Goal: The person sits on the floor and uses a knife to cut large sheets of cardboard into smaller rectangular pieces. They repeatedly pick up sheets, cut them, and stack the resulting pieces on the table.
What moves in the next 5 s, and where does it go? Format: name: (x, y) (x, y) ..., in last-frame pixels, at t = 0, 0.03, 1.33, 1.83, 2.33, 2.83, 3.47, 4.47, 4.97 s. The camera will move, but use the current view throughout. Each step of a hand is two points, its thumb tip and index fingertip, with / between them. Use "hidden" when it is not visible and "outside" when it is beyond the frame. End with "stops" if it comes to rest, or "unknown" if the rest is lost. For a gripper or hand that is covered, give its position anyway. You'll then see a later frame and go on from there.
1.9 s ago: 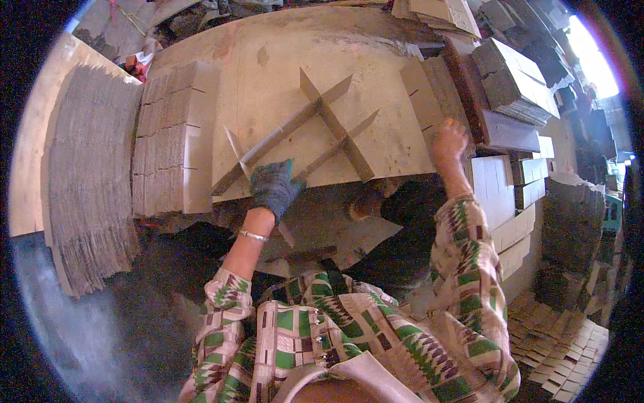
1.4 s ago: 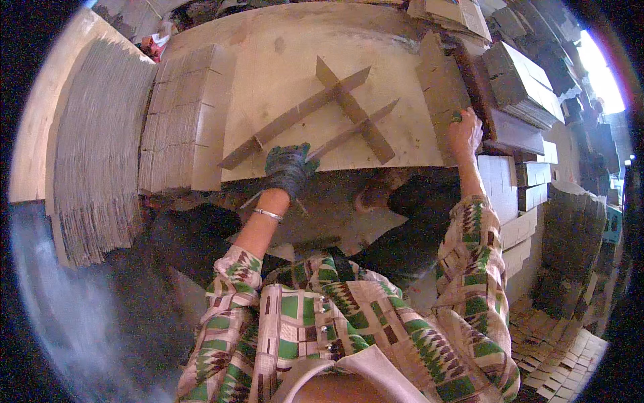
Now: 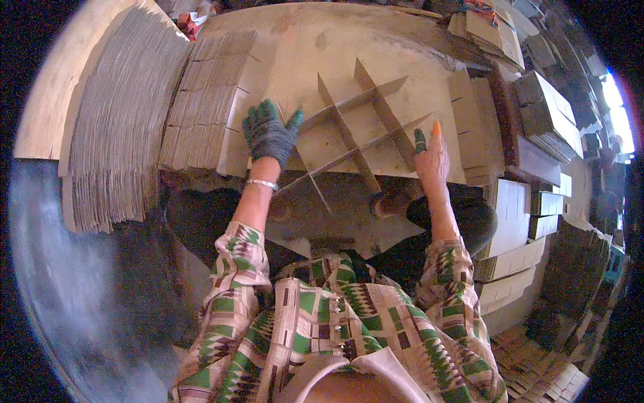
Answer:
short slotted cardboard strip: hidden hidden (443, 114) (328, 107) (283, 102) (317, 122) (317, 118) (318, 137) (354, 174)
long slotted cardboard strip: hidden hidden (255, 108) (256, 100) (275, 96) (358, 118) (372, 126) (384, 155) (383, 158)
long slotted cardboard strip: hidden hidden hidden hidden hidden hidden (255, 106) (343, 109) (344, 115)
left hand: (299, 114)/(266, 98) (305, 117)/(275, 103) (200, 111)/(165, 92) (239, 136)/(232, 134) (269, 129)/(267, 128) (331, 151)/(326, 151) (240, 144)/(220, 127) (317, 144)/(309, 146) (336, 126)/(318, 109)
right hand: (422, 145)/(437, 119) (417, 148)/(428, 124) (447, 148)/(448, 125) (378, 160)/(374, 124) (351, 156)/(340, 116) (365, 175)/(349, 138) (351, 138)/(344, 108) (353, 172)/(337, 140) (396, 162)/(386, 143)

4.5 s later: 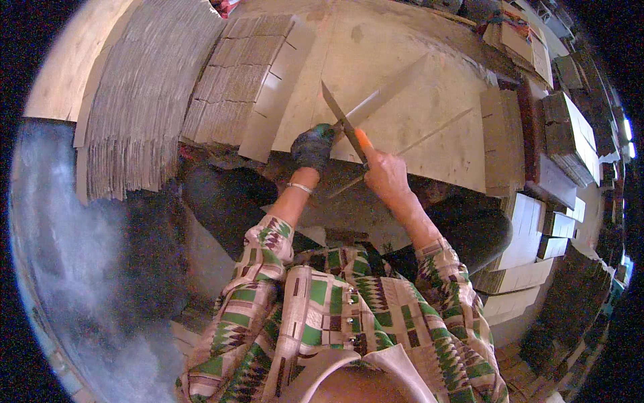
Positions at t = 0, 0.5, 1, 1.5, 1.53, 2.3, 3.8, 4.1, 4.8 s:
short slotted cardboard strip: (344, 123) (376, 164) (341, 167) (343, 144) stops
long slotted cardboard strip: (404, 150) (403, 154) (374, 146) (371, 140) (373, 140) (377, 139) (376, 147) stops
long slotted cardboard strip: (367, 101) (368, 107) (357, 105) (350, 106) (350, 106) (350, 106) (346, 109) (356, 105) (352, 106)
short slotted cardboard strip: hidden hidden hidden (511, 122) (509, 129) (434, 90) (412, 106) (419, 106) (419, 106)
short slotted cardboard strip: hidden hidden hidden hidden hidden hidden hidden (508, 137) (388, 105)
left hand: (338, 132)/(329, 134) (359, 116)/(343, 97) (340, 117)/(329, 97) (393, 136)/(385, 130) (393, 136)/(385, 132) (393, 133)/(385, 134) (376, 99)/(365, 89) (369, 138)/(356, 112) (367, 154)/(364, 152)
right hand: (371, 164)/(359, 130) (416, 159)/(407, 139) (440, 139)/(448, 115) (510, 155)/(516, 152) (507, 155)/(513, 153) (428, 138)/(439, 107) (432, 143)/(435, 113) (505, 166)/(512, 160) (406, 164)/(408, 123)

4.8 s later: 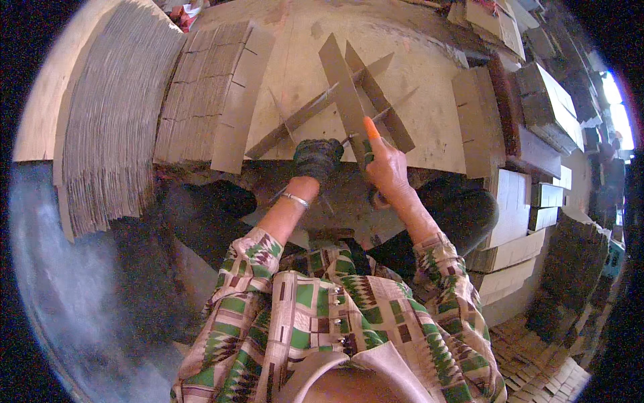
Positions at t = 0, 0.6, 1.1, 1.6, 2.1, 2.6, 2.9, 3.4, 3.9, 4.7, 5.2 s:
short slotted cardboard strip: (348, 101) (340, 116) hidden hidden hidden hidden hidden hidden hidden hidden hidden
interlocked cardboard divider: hidden (337, 119) (349, 126) (70, 95) (77, 137) (70, 127) hidden hidden hidden hidden hidden
short slotted cardboard strip: hidden hidden hidden hidden hidden (484, 119) (428, 94) (321, 108) (324, 103) (309, 100) (310, 110)
long slotted cardboard strip: hidden hidden hidden hidden (246, 102) (237, 93) (273, 80) (370, 117) (369, 129) (375, 128) (375, 128)
long slotted cardboard strip: hidden hidden hidden hidden hidden hidden hidden hidden (234, 95) (331, 88) (331, 95)
left hand: (335, 153)/(333, 151) (339, 154)/(335, 150) (345, 139)/(324, 124) (80, 87)/(76, 74) (123, 98)/(91, 93) (226, 136)/(215, 131) (262, 127)/(255, 125) (331, 147)/(327, 144) (227, 129)/(213, 116) (296, 131)/(296, 128) (302, 132)/(301, 128)
right hand: (375, 158)/(370, 117) (363, 154)/(354, 120) (375, 134)/(376, 121) (354, 140)/(351, 134) (412, 132)/(413, 116) (495, 149)/(500, 141) (435, 136)/(438, 112) (357, 153)/(345, 121) (351, 132)/(344, 101) (347, 147)/(335, 105) (343, 151)/(328, 112)

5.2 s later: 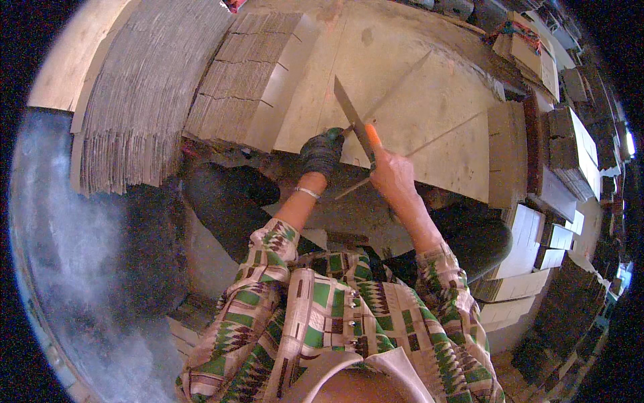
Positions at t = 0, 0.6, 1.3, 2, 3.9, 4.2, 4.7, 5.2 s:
short slotted cardboard strip: (355, 121) (366, 154) (345, 142) stops
long slotted cardboard strip: (415, 150) (401, 160) (385, 140) (373, 138) (389, 145) (388, 149) (377, 151) (388, 143)
short slotted cardboard strip: hidden hidden (519, 149) (527, 127) (427, 107) (431, 110) stops
short slotted cardboard strip: hidden hidden hidden hidden hidden hidden (521, 127) (396, 105)
left hand: (341, 138)/(340, 134) (355, 117)/(346, 110) (387, 138)/(379, 113) (393, 130)/(386, 129) (395, 146)/(390, 145) (401, 150)/(392, 143) (358, 162)/(351, 155) (377, 149)/(374, 151)
right hand: (378, 166)/(372, 125) (404, 166)/(398, 149) (516, 176)/(520, 173) (512, 167)/(521, 152) (428, 127)/(423, 103) (434, 150)/(431, 117) (522, 168)/(527, 156) (409, 167)/(419, 126)

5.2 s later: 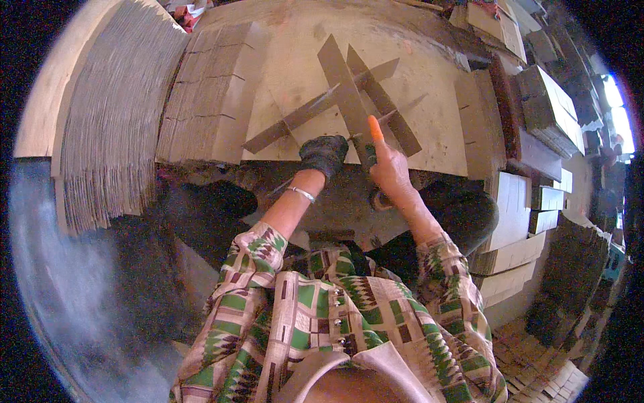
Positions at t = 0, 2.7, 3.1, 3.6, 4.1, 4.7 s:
interlocked cardboard divider: (342, 121) (312, 125) (51, 88) (65, 100) hidden hidden
left hand: (340, 148)/(339, 150) (314, 124)/(313, 122) unknown
right hand: (375, 159)/(376, 116) (334, 117)/(327, 115) (345, 148)/(342, 142) (394, 133)/(380, 116) (557, 386)/outside unknown

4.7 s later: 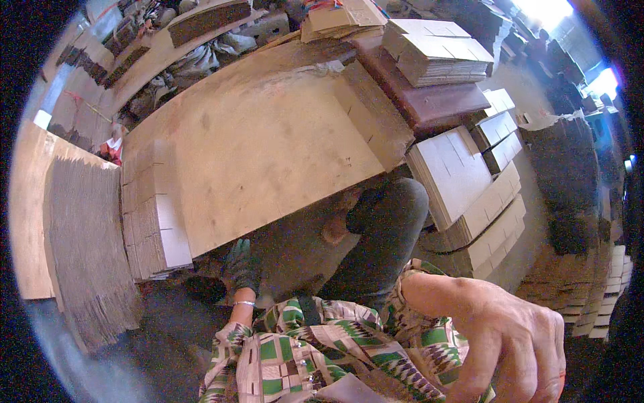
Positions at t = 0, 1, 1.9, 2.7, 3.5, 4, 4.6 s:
stack of pale slotted cardboard strips: (448, 57) (434, 56) (449, 65) (434, 65) (425, 71) (419, 64) (418, 87)
left hand: (253, 252)/(243, 241) (259, 259)/(252, 249) (291, 173)/(291, 173) (406, 98)/(408, 87) (389, 82)/(402, 88) (394, 78)/(408, 87) (409, 106)/(405, 100)

